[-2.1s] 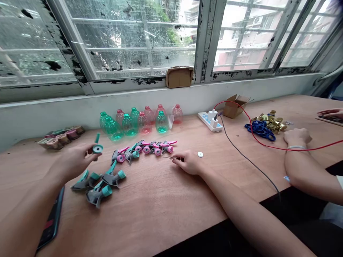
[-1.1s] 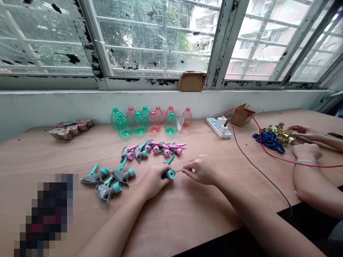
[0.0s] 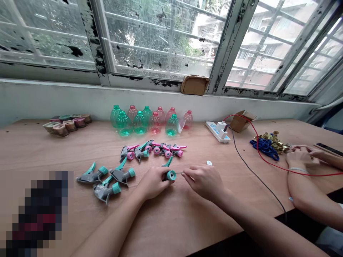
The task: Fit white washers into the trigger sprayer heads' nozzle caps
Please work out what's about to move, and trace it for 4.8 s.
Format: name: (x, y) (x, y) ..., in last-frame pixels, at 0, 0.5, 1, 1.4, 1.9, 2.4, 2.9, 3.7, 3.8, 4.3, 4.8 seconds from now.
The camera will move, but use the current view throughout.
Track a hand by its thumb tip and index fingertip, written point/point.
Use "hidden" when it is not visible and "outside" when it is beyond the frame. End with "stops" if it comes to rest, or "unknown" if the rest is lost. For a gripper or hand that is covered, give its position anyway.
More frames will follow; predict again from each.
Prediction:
metal tweezers: (180, 173) (178, 179) (179, 179) (179, 177) (180, 174) (180, 177) (179, 179) (182, 174) (195, 192) (212, 218) (212, 194)
white washer: (172, 176) (171, 178) (170, 176) (171, 174) (171, 175) (174, 177) (172, 178) (218, 225) (218, 225) (218, 224) (214, 199)
left hand: (171, 180)/(171, 181) (169, 181)/(171, 183) (167, 180)/(171, 181) (171, 178)/(168, 182) (170, 177)/(170, 180) (169, 181)/(174, 179) (167, 181)/(170, 183) (167, 175)/(170, 172) stops
right hand: (184, 174)/(190, 180) (185, 180)/(190, 186) (180, 179)/(183, 189) (181, 179)/(182, 184) (184, 176)/(186, 181) (186, 178)/(189, 184) (182, 180)/(185, 187) (186, 180)/(186, 181) (196, 199)/(198, 199) (222, 226)/(223, 226) (215, 199)/(217, 199)

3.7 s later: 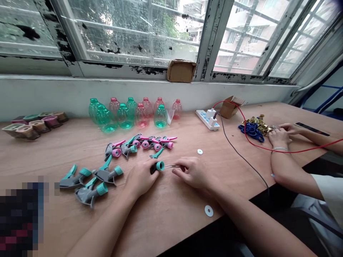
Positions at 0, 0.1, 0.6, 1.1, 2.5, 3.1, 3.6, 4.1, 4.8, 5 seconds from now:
metal tweezers: (173, 166) (185, 183) (203, 205) (203, 182) (202, 144) (170, 155) (170, 155) (171, 153) (176, 163) (175, 169)
teal and grey sprayer head: (157, 165) (157, 165) (157, 165) (157, 165) (158, 166) (101, 147) (92, 160) stops
pink and grey sprayer head: (114, 150) (114, 150) (114, 150) (114, 150) (114, 150) (114, 150) (113, 150) (119, 137) (162, 169) (163, 168)
white washer: (208, 211) (208, 211) (208, 210) (205, 187) (199, 152) stops
white washer: hidden hidden hidden hidden hidden hidden hidden (123, 139) (166, 171) (167, 170)
left hand: (157, 170)/(160, 166) (157, 170)/(160, 166) (158, 170)/(161, 166) (156, 171)/(160, 166) (157, 171)/(161, 166) (109, 151)/(106, 152) (104, 154)/(111, 149) (126, 145)/(123, 145) (164, 175)/(166, 172) (164, 175)/(168, 172)
right hand: (177, 172)/(177, 173) (187, 189)/(189, 189) (213, 211)/(213, 211) (206, 186)/(208, 186) (199, 149)/(201, 149) (171, 159)/(170, 159) (171, 159)/(170, 159) (172, 156)/(171, 158) (177, 163)/(177, 169) (179, 168)/(184, 173)

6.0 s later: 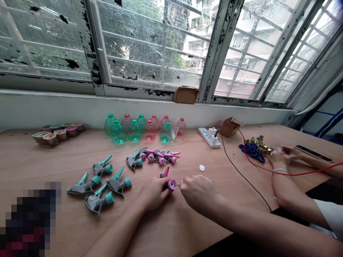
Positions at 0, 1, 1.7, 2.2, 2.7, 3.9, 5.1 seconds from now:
left hand: (170, 188)/(171, 191) (171, 188)/(170, 192) (171, 187)/(170, 191) (169, 186)/(168, 186) (170, 189)/(174, 185) (173, 187)/(176, 178) (173, 187)/(178, 183)
right hand: (185, 189)/(187, 193) (181, 188)/(186, 192) (182, 187)/(182, 187) (180, 185)/(182, 186) (178, 187)/(182, 190) (184, 184)/(185, 188) (183, 183)/(190, 191)

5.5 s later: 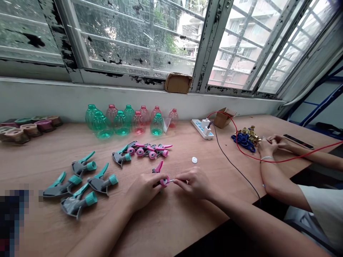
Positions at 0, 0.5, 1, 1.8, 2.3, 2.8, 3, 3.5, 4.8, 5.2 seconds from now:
metal tweezers: (173, 181) (171, 176) (170, 174) (172, 171) (173, 170) (201, 160) (202, 158) (174, 152) (166, 160) (164, 172)
pink and grey sprayer head: (161, 179) (160, 176) (159, 176) (159, 177) (160, 179) (160, 182) (160, 182) (154, 173) (84, 173) (84, 173)
teal and grey sprayer head: (121, 158) (121, 158) (121, 158) (121, 158) (121, 158) (121, 158) (121, 158) (121, 158) (130, 156) (152, 172)
white washer: (165, 181) (164, 176) (162, 175) (167, 169) (168, 168) (194, 160) (194, 160) hidden (196, 160) (196, 160)
white washer: hidden hidden hidden hidden hidden hidden hidden hidden (133, 156) (155, 173)
left hand: (164, 183)/(168, 180) (165, 181)/(166, 176) (165, 181)/(166, 174) (165, 183)/(168, 168) (165, 184)/(168, 168) (164, 186)/(169, 175) (164, 187)/(170, 176) (154, 176)/(160, 166) (136, 160)/(136, 152) (155, 179)/(160, 169)
right hand: (175, 181)/(182, 188) (174, 177)/(177, 188) (172, 175)/(171, 180) (175, 172)/(172, 176) (176, 172)/(172, 173) (198, 163)/(196, 164) (204, 158)/(206, 163) (174, 154)/(174, 157) (167, 161)/(165, 162) (167, 170)/(170, 175)

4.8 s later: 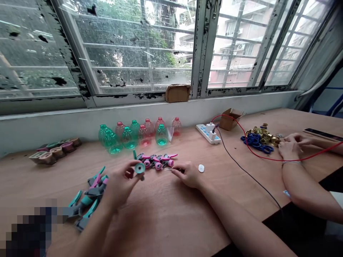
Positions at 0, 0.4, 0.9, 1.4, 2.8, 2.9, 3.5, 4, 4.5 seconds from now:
metal tweezers: (172, 169) (171, 183) (169, 186) (172, 186) (171, 185) (172, 189) (177, 191) (179, 193) (176, 190)
teal and grey sprayer head: (137, 168) (160, 183) (161, 186) (160, 186) (162, 188) (164, 190) (168, 193) (169, 196) (167, 192)
white washer: (140, 168) (162, 183) (164, 188) (163, 187) (166, 190) (167, 192) (171, 197) (171, 200) (168, 194)
left hand: (142, 172)/(142, 165) (162, 189)/(167, 179) (162, 193)/(169, 185) (165, 193)/(168, 183) (165, 194)/(171, 186) (165, 195)/(171, 188) (170, 200)/(178, 194) (170, 202)/(180, 195) (168, 198)/(178, 186)
right hand: (173, 170)/(171, 172) (173, 181)/(177, 185) (175, 186)/(179, 191) (173, 188)/(181, 192) (179, 188)/(179, 190) (180, 190)/(180, 193) (180, 188)/(186, 191) (181, 194)/(186, 196) (178, 191)/(180, 198)

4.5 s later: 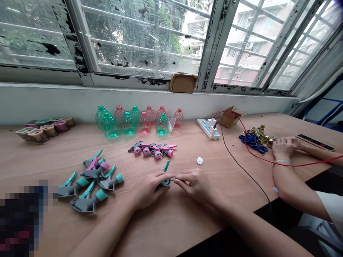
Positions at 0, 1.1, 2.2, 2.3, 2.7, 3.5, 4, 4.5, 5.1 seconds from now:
metal tweezers: (174, 179) (172, 173) (175, 183) (168, 188) (163, 177) (203, 151) (199, 156) (192, 150) (169, 173)
teal and grey sprayer head: (165, 181) (164, 179) (159, 161) (153, 155) (148, 154) (152, 157) (152, 157) (111, 144) hidden
white washer: (167, 182) (166, 177) (159, 184) (159, 184) (165, 184) (200, 160) stops
left hand: (166, 186)/(176, 176) (168, 186)/(171, 162) (159, 174)/(166, 169) (152, 170)/(161, 161) (147, 168)/(156, 159) (150, 171)/(159, 163) (150, 172)/(159, 164) (115, 153)/(122, 143) (132, 152)/(140, 149)
right hand: (176, 180)/(178, 187) (174, 175)/(174, 183) (174, 188)/(170, 184) (168, 190)/(162, 182) (165, 187)/(165, 183) (199, 156)/(200, 157) (199, 163)/(198, 161) (190, 154)/(190, 155) (172, 174)/(170, 174)

